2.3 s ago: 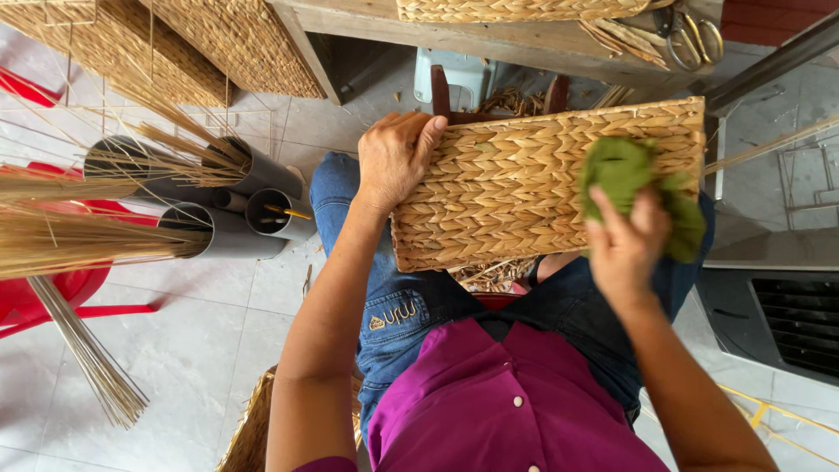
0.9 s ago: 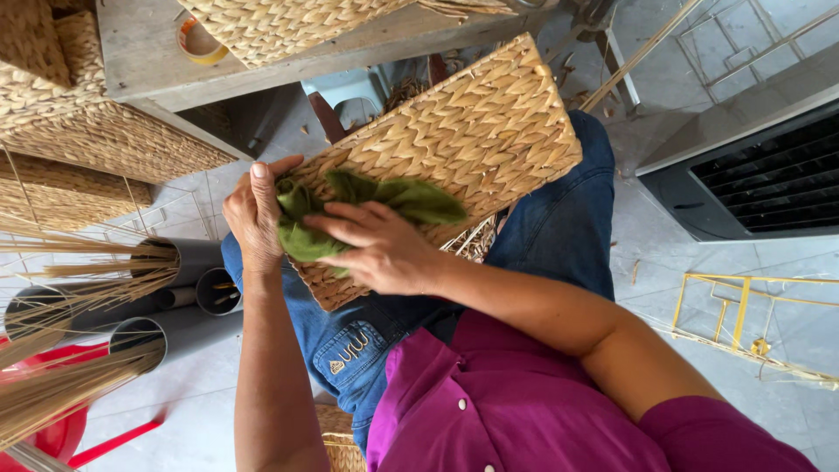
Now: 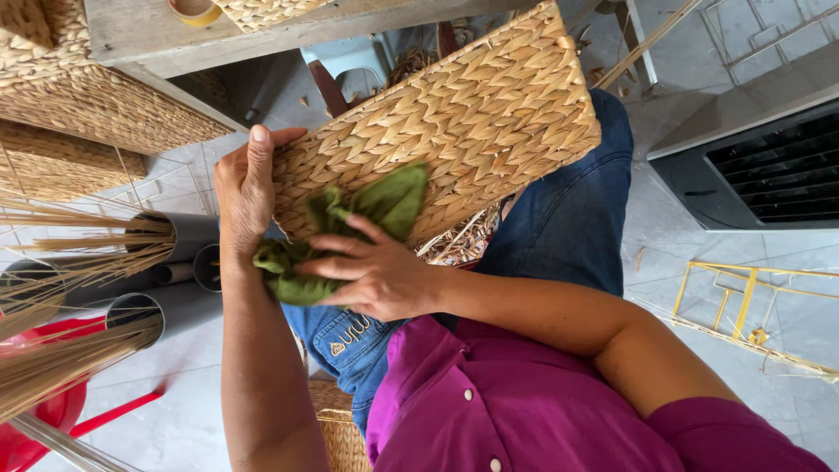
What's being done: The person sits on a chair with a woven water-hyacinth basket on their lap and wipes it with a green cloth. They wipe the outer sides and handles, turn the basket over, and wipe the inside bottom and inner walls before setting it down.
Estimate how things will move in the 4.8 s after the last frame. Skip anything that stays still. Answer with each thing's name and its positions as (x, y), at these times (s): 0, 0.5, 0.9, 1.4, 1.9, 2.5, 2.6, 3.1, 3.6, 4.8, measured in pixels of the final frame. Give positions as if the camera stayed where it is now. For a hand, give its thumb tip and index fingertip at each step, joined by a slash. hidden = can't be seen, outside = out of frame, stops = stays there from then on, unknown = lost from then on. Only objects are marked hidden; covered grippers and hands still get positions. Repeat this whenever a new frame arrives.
woven water-hyacinth basket: (433, 144) (425, 143) (421, 139) (458, 123) (520, 126) (480, 170) (479, 167) (475, 171) (476, 158) (466, 165)
green cloth: (347, 236) (516, 127) (548, 100) (684, 69) (621, 89) (498, 127) (416, 176) (572, 77) (370, 212) (563, 108)
left hand: (254, 124)/(295, 134) (295, 118)/(297, 136) (476, 35)/(456, 52) (558, 19)/(540, 24) (329, 66)/(360, 72) (322, 105)/(333, 143) (309, 113)/(332, 138) (318, 100)/(332, 139) (300, 103)/(314, 145) (292, 121)/(321, 144)
right hand: (348, 310)/(322, 306) (541, 155)/(512, 136) (574, 136)/(553, 108) (693, 90)/(703, 40) (664, 96)/(635, 66) (496, 219)/(472, 152) (404, 258)/(350, 244) (585, 131)/(566, 81) (405, 247)/(376, 244) (591, 141)/(564, 120)

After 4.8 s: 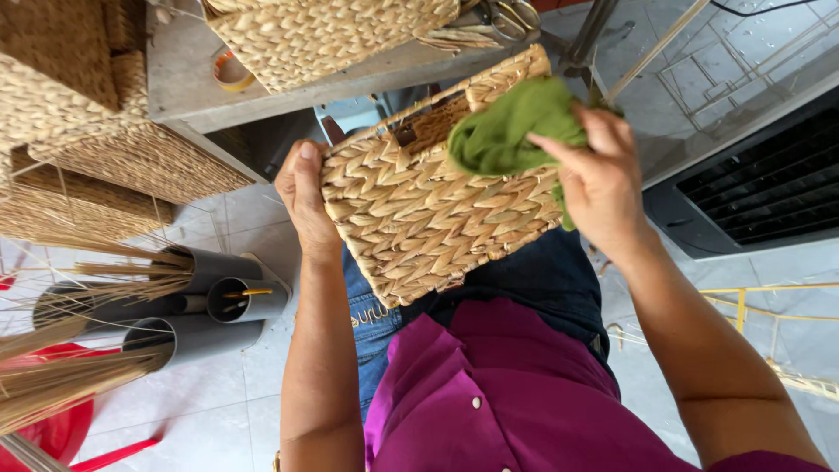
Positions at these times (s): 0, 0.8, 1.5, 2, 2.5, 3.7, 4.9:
woven water-hyacinth basket: (448, 184) (450, 178) (455, 184) (448, 185) (458, 182) (474, 191) (366, 262)
green cloth: (522, 131) (504, 178) (381, 192) (419, 240) (496, 205) (582, 182) (464, 171)
left hand: (306, 148)/(329, 169) (308, 151)/(326, 179) (290, 150)/(317, 173) (290, 152)/(315, 175) (311, 152)/(330, 182) (460, 126)/(439, 78) (277, 230)/(230, 169)
right hand: (548, 157)/(523, 139) (524, 205)/(518, 200) (407, 217)/(392, 213) (412, 290)/(406, 288) (518, 236)/(520, 236) (583, 138)/(574, 118) (479, 179)/(474, 172)

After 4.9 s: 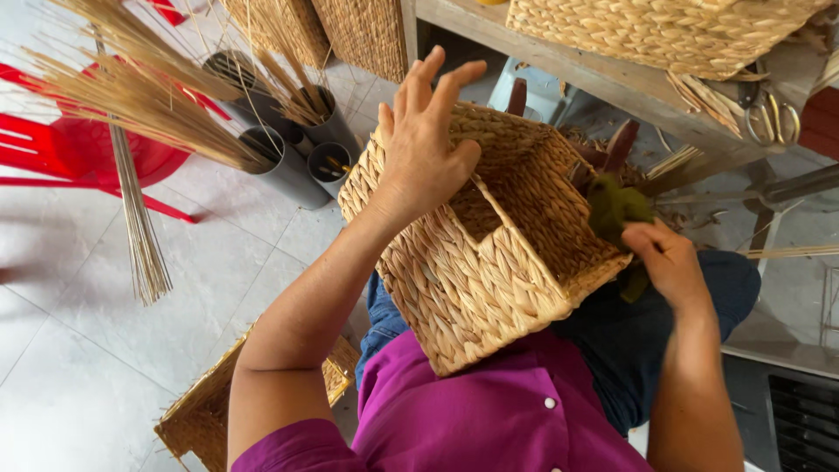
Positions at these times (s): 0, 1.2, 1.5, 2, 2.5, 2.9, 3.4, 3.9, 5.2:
woven water-hyacinth basket: (485, 229) (631, 210) (632, 206) (619, 208) (599, 205) (597, 210) (578, 216) (597, 214) (605, 195)
green cloth: (619, 220) (612, 306) (485, 244) (622, 275) (465, 225) (589, 276) (486, 236) (562, 263) (516, 247)
left hand: (460, 150)/(474, 70) (467, 185)/(493, 117) (469, 197)/(480, 124) (474, 166)/(486, 119) (460, 177)/(480, 138) (460, 181)/(492, 144) (458, 181)/(489, 146) (472, 172)/(500, 146) (489, 171)/(514, 134)
right hand: (628, 237)/(626, 228) (600, 307)/(610, 283) (476, 263)/(472, 250) (633, 296)/(628, 289) (466, 245)/(466, 232) (596, 289)/(597, 288) (487, 253)/(485, 241) (547, 278)/(544, 281) (525, 252)/(523, 244)

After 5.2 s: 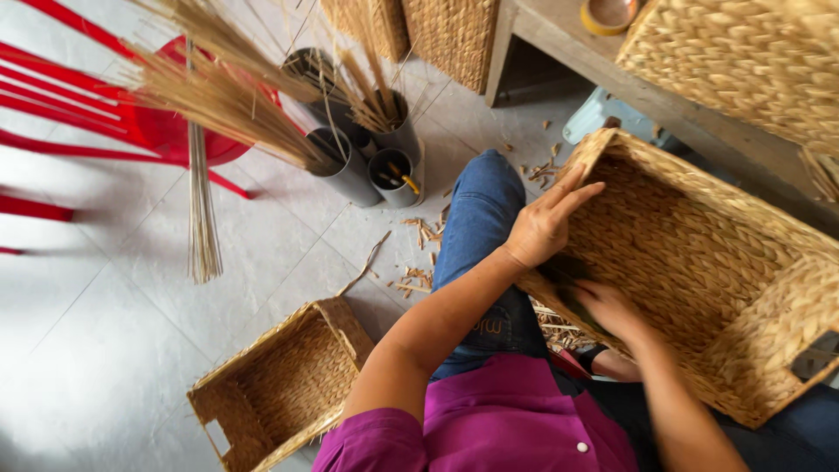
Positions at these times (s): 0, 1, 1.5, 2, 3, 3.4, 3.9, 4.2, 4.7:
woven water-hyacinth basket: (688, 269) (688, 261) (690, 256) (711, 258) (712, 269) (711, 268) (714, 265) (716, 268) (704, 280)
green cloth: (566, 282) (626, 313) (637, 214) (676, 237) (674, 293) (602, 279) (634, 306) (656, 312) (624, 227)
left hand: (559, 211)/(598, 182) (564, 210)/(589, 163) (565, 208)/(586, 159) (559, 209)/(588, 162) (560, 215)/(590, 165) (566, 213)/(594, 164) (565, 210)/(594, 162) (564, 211)/(592, 164) (557, 215)/(589, 168)
right hand: (576, 291)/(573, 280) (636, 316)/(627, 309) (627, 219)/(640, 203) (672, 265)/(692, 234) (675, 324)/(691, 300) (583, 286)/(594, 265) (649, 327)/(654, 306) (648, 292)/(665, 273) (631, 256)/(641, 232)

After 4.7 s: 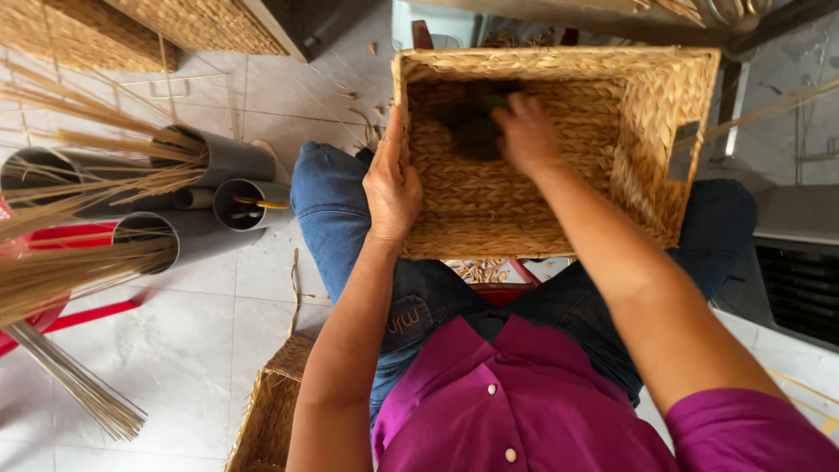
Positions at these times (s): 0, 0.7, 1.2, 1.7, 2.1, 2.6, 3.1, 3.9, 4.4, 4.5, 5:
woven water-hyacinth basket: (551, 155) (544, 152) (540, 155) (541, 157) (543, 159) (534, 159) (534, 158) (523, 158) (520, 178) (521, 183) (552, 231)
green cloth: (481, 118) (434, 155) (575, 141) (437, 134) (589, 123) (442, 179) (564, 192) (567, 198) (549, 224) (539, 231) (555, 277)
left hand: (397, 165)/(390, 106) (397, 161)/(390, 109) (401, 160)/(391, 109) (398, 166)/(390, 111) (403, 161)/(395, 109) (398, 155)/(387, 107) (400, 153)/(391, 104) (391, 176)/(382, 132) (327, 166)/(329, 121) (312, 152)/(320, 115) (243, 178)/(303, 190)
right hand: (502, 141)/(498, 113) (429, 203)/(419, 172) (586, 174)/(593, 141) (442, 175)/(428, 150) (589, 167)/(591, 135) (446, 228)/(429, 205) (572, 229)/(572, 221) (585, 224)/(577, 224) (550, 274)/(542, 262) (537, 286)/(528, 272) (545, 325)/(546, 271)

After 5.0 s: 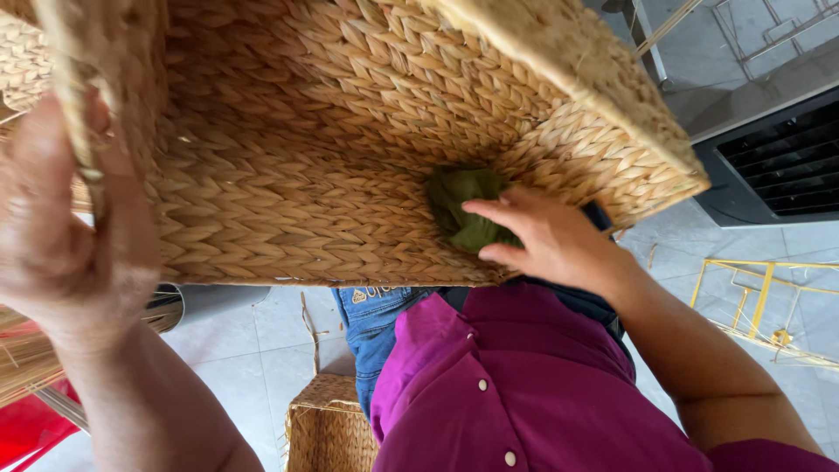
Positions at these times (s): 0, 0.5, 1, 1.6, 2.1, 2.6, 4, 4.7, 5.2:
woven water-hyacinth basket: (367, 131) (405, 149) (412, 151) (407, 152) (404, 156) (405, 157) (402, 157) (400, 158) (395, 162)
green cloth: (469, 207) (462, 214) (462, 214) (462, 214) (462, 214) (462, 214) (462, 214) (462, 214) (452, 211)
left hand: (99, 142)/(82, 99) (228, 197)/(243, 137) (235, 203)/(254, 143) (243, 212)/(259, 153) (254, 208)/(270, 165) (255, 213)/(271, 170) (257, 220)/(269, 177) (253, 218)/(271, 174) (267, 206)/(226, 144)
right hand: (484, 257)/(466, 208) (493, 107)/(488, 99) (490, 80)/(495, 73) (486, 69)/(520, 48) (487, 53)/(514, 35) (500, 62)/(509, 45) (488, 94)/(495, 69) (480, 101)/(485, 59) (461, 226)/(458, 201)

